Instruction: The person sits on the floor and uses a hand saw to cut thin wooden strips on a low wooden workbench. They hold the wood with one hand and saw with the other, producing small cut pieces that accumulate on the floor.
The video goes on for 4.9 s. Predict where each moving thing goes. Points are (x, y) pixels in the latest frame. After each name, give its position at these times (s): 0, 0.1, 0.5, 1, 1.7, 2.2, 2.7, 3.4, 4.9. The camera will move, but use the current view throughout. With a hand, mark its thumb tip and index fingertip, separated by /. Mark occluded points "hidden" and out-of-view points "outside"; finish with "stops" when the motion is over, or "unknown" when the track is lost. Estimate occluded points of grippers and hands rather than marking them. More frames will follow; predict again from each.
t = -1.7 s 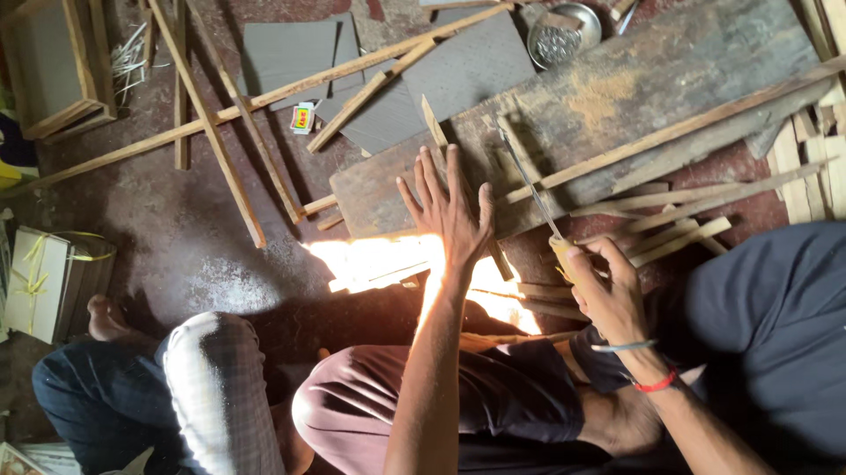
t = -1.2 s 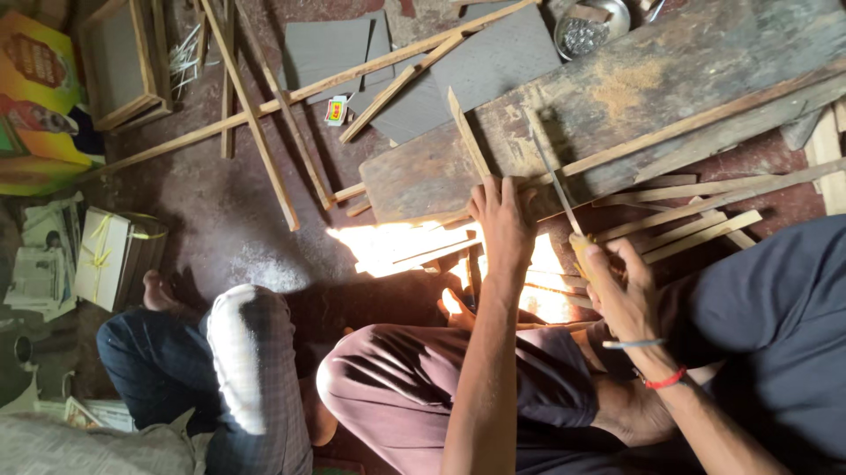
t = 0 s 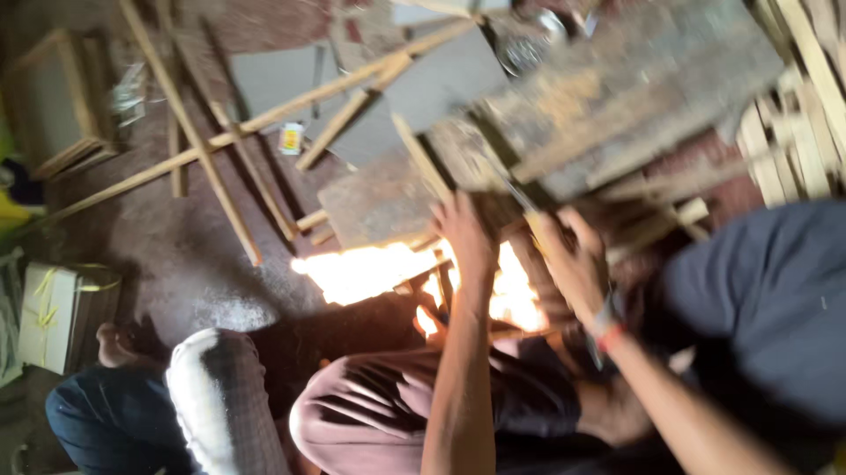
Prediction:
hand saw with yellow handle: (529, 208) (526, 199) (545, 208) (551, 236) (525, 200) (533, 193) (532, 201) (600, 225) (587, 252)
long wooden strip: (648, 116) (662, 89) (704, 112) (705, 133) (652, 97) (652, 110) (667, 121) (665, 89) (665, 89)
short cut wooden piece: hidden hidden hidden hidden hidden hidden hidden (488, 195) (397, 191)
left hand: (492, 197)/(482, 193) (497, 204)/(481, 196) (496, 189)/(472, 159) (499, 201)/(477, 174) (494, 194)/(480, 183) (504, 207)/(488, 191) (499, 214)/(493, 194) (484, 199)/(482, 191) (395, 210)/(382, 193)
right hand: (542, 223)/(544, 233) (549, 240)/(553, 256) (556, 212)/(547, 206) (561, 247)/(553, 246) (550, 238)/(551, 237) (548, 229)/(545, 239) (552, 245)/(557, 258) (619, 253)/(618, 257) (616, 287)/(613, 283)

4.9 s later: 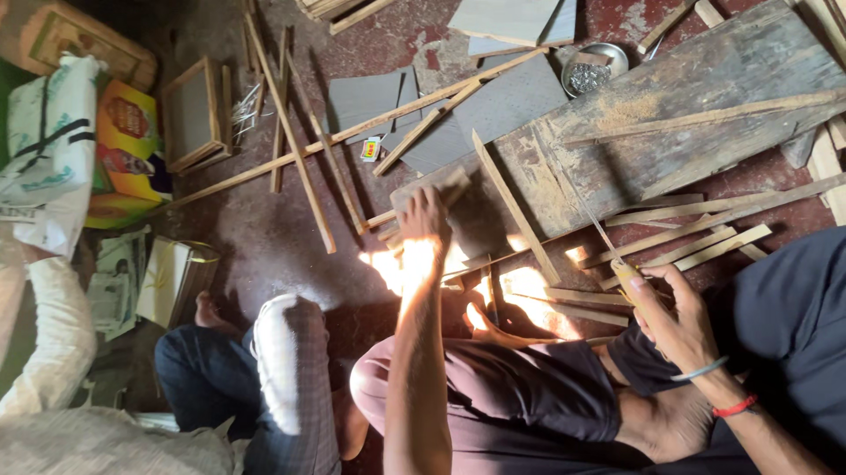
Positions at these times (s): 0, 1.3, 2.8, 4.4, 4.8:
hand saw with yellow handle: (611, 251) (759, 337) outside hidden hidden
short cut wooden piece: (443, 191) (430, 142) stops
short pale wooden stick: hidden hidden hidden (442, 208) (430, 110)
thin brown wooden strip: (720, 218) (720, 218) (694, 195) (707, 224) (707, 224)
left hand: (439, 208)/(430, 191) (607, 275)/(588, 258) (667, 249)/(677, 223) (423, 263)/(417, 258) (389, 162)/(377, 147)
right hand: (636, 285)/(636, 284) (766, 415)/(749, 372) outside/(840, 336) (827, 318)/(821, 293) (836, 327)/(836, 305)

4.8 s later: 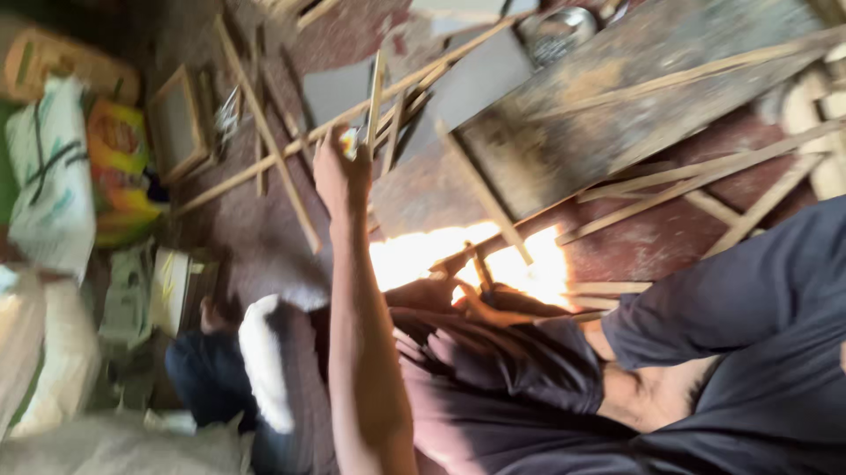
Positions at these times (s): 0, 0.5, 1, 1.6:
short pale wooden stick: (375, 99) (409, 73) stops
thin brown wooden strip: (694, 182) (694, 182) (679, 180) (672, 204)
left hand: (358, 148)/(344, 134) (510, 277)/(504, 248) (592, 255)/(593, 236) (607, 274)/(615, 263)
right hand: (802, 278)/(804, 255) outside outside outside/(845, 276)

